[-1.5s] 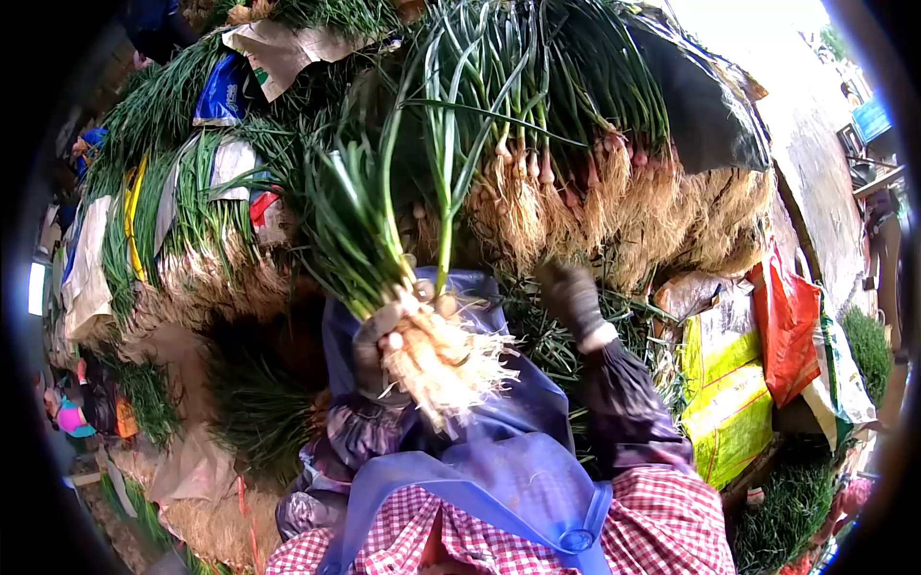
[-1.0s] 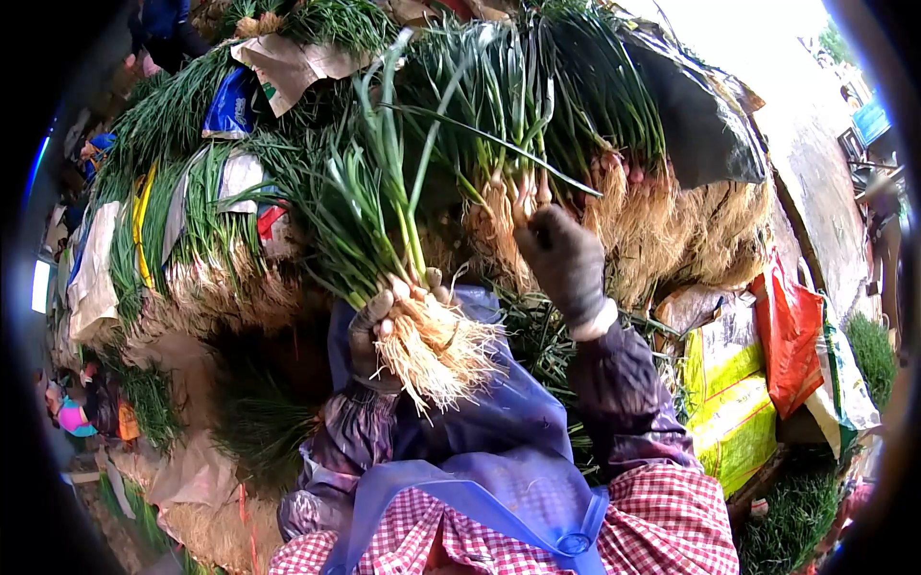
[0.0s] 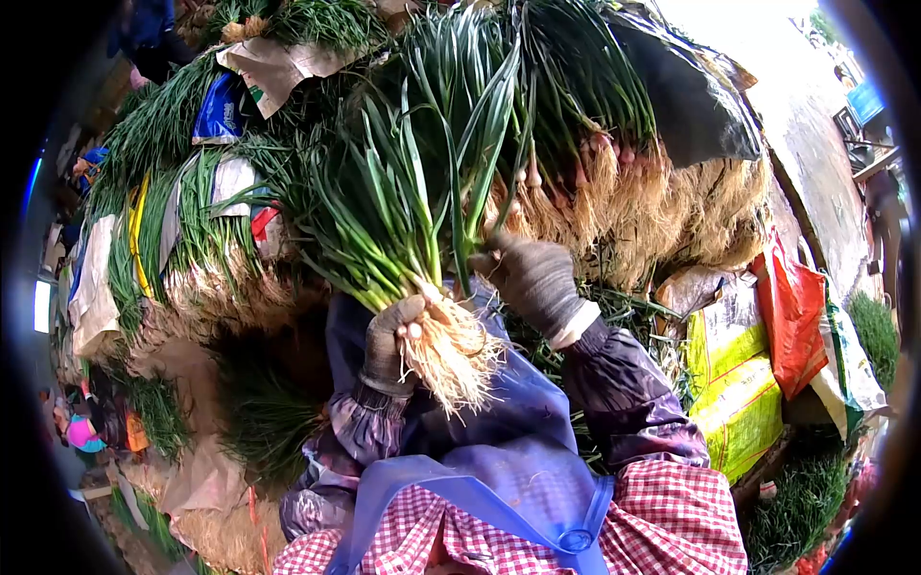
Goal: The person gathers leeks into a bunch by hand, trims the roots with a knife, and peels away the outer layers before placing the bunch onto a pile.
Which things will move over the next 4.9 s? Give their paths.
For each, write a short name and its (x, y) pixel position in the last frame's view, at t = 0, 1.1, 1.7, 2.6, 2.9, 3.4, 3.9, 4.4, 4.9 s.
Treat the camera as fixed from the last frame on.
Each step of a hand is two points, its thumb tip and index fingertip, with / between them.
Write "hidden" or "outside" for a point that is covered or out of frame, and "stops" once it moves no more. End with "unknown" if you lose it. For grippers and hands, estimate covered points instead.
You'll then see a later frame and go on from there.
bunch of leeks: (406, 270) (380, 279) (382, 280) (378, 267) (394, 271) (387, 270) (387, 268) (398, 278) (382, 270)
left hand: (415, 297)/(425, 295) (364, 303)/(390, 291) (363, 309)/(395, 298) (360, 288)/(393, 272) (391, 301)/(397, 306) (376, 295)/(414, 289) (378, 293)/(420, 274) (416, 306)/(425, 302) (361, 291)/(410, 270)
right hand: (477, 264)/(487, 234) (462, 297)/(466, 271) (510, 307)/(511, 280) (484, 166)/(496, 173) (451, 248)/(455, 248) (514, 326)/(527, 319) (478, 217)/(491, 200) (432, 240)/(437, 238) (499, 234)/(522, 226)

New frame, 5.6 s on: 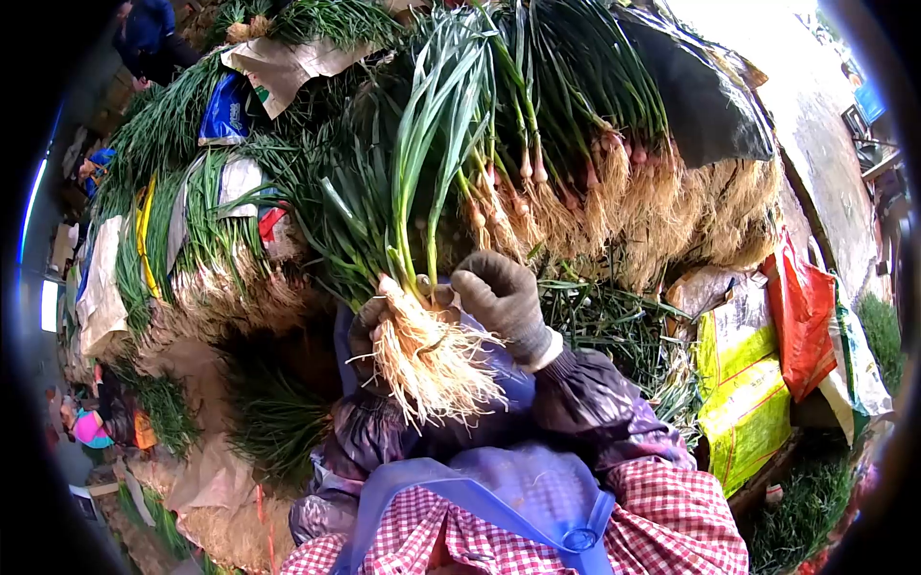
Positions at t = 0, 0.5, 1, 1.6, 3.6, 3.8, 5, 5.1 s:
bunch of leeks: (391, 270) (401, 279) (401, 286) (364, 279) (381, 287) (393, 283) (381, 276) (382, 276)
left hand: (373, 309)/(398, 301) (396, 317)/(403, 322) (400, 321)/(405, 318) (352, 304)/(390, 288) (364, 315)/(408, 299) (373, 317)/(424, 297) (355, 305)/(410, 287) (353, 302)/(407, 285)
right hand: (456, 272)/(452, 276) (501, 299)/(498, 306) (529, 339)/(552, 315) (541, 339)/(548, 331) (533, 322)/(533, 323) (472, 298)/(469, 282) (507, 287)/(503, 299) (524, 344)/(528, 344)

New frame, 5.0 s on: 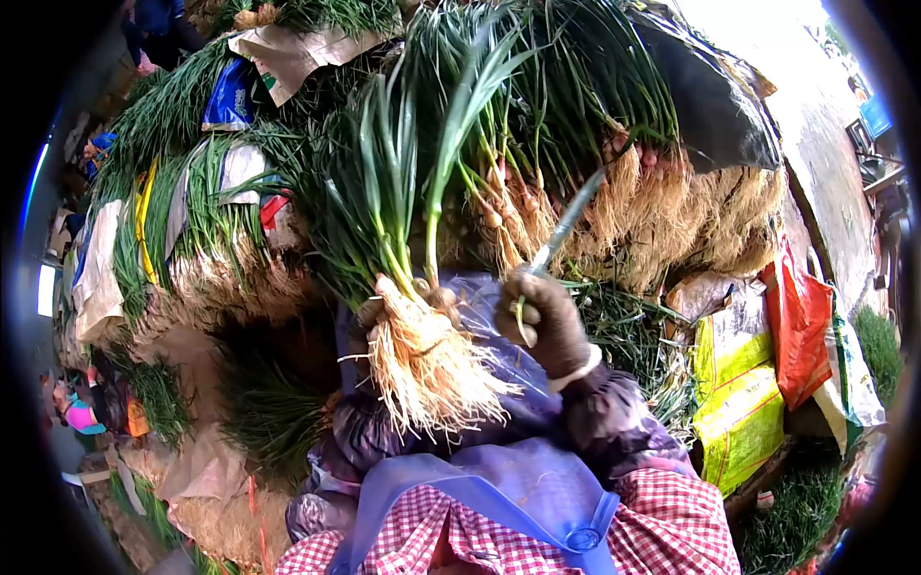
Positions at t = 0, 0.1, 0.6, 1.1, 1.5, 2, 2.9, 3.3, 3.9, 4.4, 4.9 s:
bunch of leeks: (391, 267) (392, 267) (385, 266) (391, 266) (397, 275) (371, 280) (391, 275) (386, 276) (375, 272) (387, 275) (385, 279)
left hand: (363, 295)/(420, 280) (361, 293)/(418, 277) (372, 289)/(420, 278) (377, 291)/(415, 287) (390, 309)/(410, 297) (356, 304)/(397, 281) (367, 301)/(405, 283) (379, 301)/(414, 285) (370, 296)/(407, 276) (373, 301)/(418, 281) (361, 306)/(408, 277)
right hand: (519, 283)/(514, 295) (531, 341)/(534, 341) (502, 191)/(526, 185) (456, 263)/(462, 254) (454, 246)/(459, 250) (544, 313)/(552, 314) (428, 239)/(443, 240) (490, 279)/(492, 280) (479, 249)/(491, 246) (461, 266)/(467, 278) (539, 313)/(555, 306)

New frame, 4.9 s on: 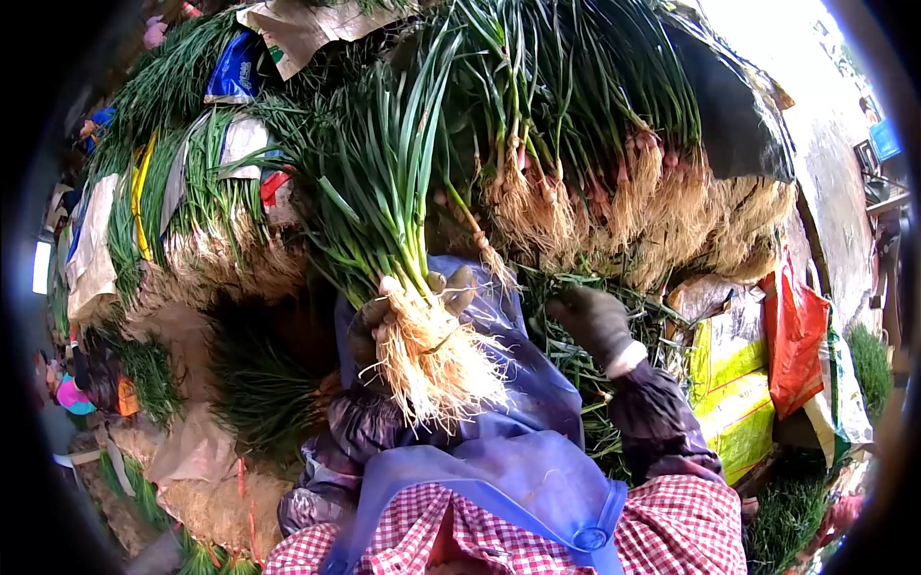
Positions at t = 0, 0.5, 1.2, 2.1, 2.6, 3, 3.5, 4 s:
left hand: (371, 293)/(422, 264) (373, 293)/(429, 276) (358, 298)/(413, 280) (383, 290)/(425, 275) (398, 300)/(416, 287) (389, 300)/(411, 288) (371, 305)/(396, 296) (386, 309)/(440, 298)
right hand: (550, 308)/(566, 301) (468, 289)/(471, 282) (505, 155)/(531, 155) (476, 308)/(476, 292) (546, 163)/(557, 159) (483, 233)/(486, 229) (575, 182)/(594, 187) (468, 272)/(464, 256)

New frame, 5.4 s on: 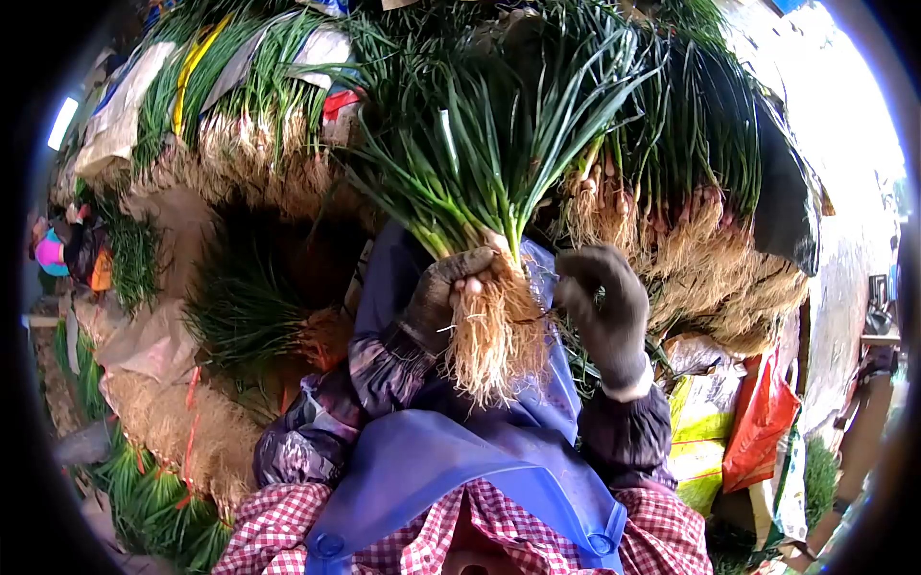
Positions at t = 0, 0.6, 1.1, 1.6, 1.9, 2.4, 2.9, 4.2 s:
bunch of leeks: (478, 233) (406, 257) (329, 272) (285, 299) (204, 300) (128, 303) (138, 339) (145, 332)
left hand: (479, 250)/(495, 248) (486, 260)/(499, 258) (463, 259)/(481, 273) (415, 250)/(421, 276) (240, 262)/(267, 287) (115, 311)/(126, 308) (127, 348)/(129, 352) (161, 354)/(168, 349)
right hand: (542, 286)/(554, 267) (685, 376)/(689, 372) (460, 311)/(455, 287) (360, 373)/(360, 327) (291, 367)/(270, 271) (148, 268)/(155, 278) (319, 278)/(313, 269) (282, 309)/(271, 299)

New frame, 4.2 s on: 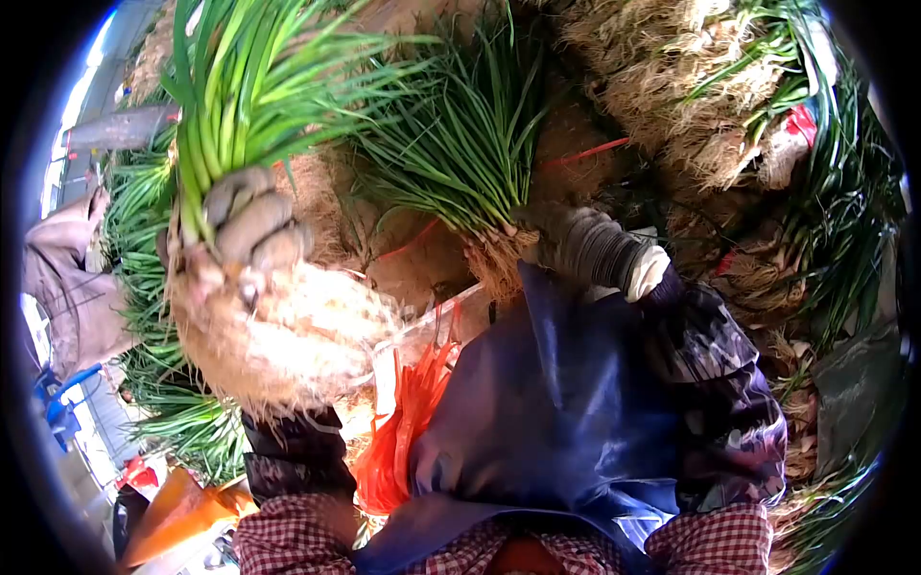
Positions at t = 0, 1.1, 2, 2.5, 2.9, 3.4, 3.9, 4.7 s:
bunch of leeks: (227, 165) (466, 192) (467, 193) (462, 198) (469, 189) stops
left hand: (251, 236)/(275, 231) (487, 238)/(487, 244) (465, 224)/(452, 213) (470, 250)/(463, 244) (452, 251)/(450, 241) (506, 210)/(516, 187) (522, 205)/(523, 179) (742, 431)/(752, 415)
right hand: (532, 255)/(523, 210) (525, 284)/(544, 245) (493, 259)/(525, 208) (513, 230)/(518, 203) (539, 230)/(532, 218) (564, 281)/(564, 275) (689, 296)/(691, 281) (819, 500)/(816, 502)

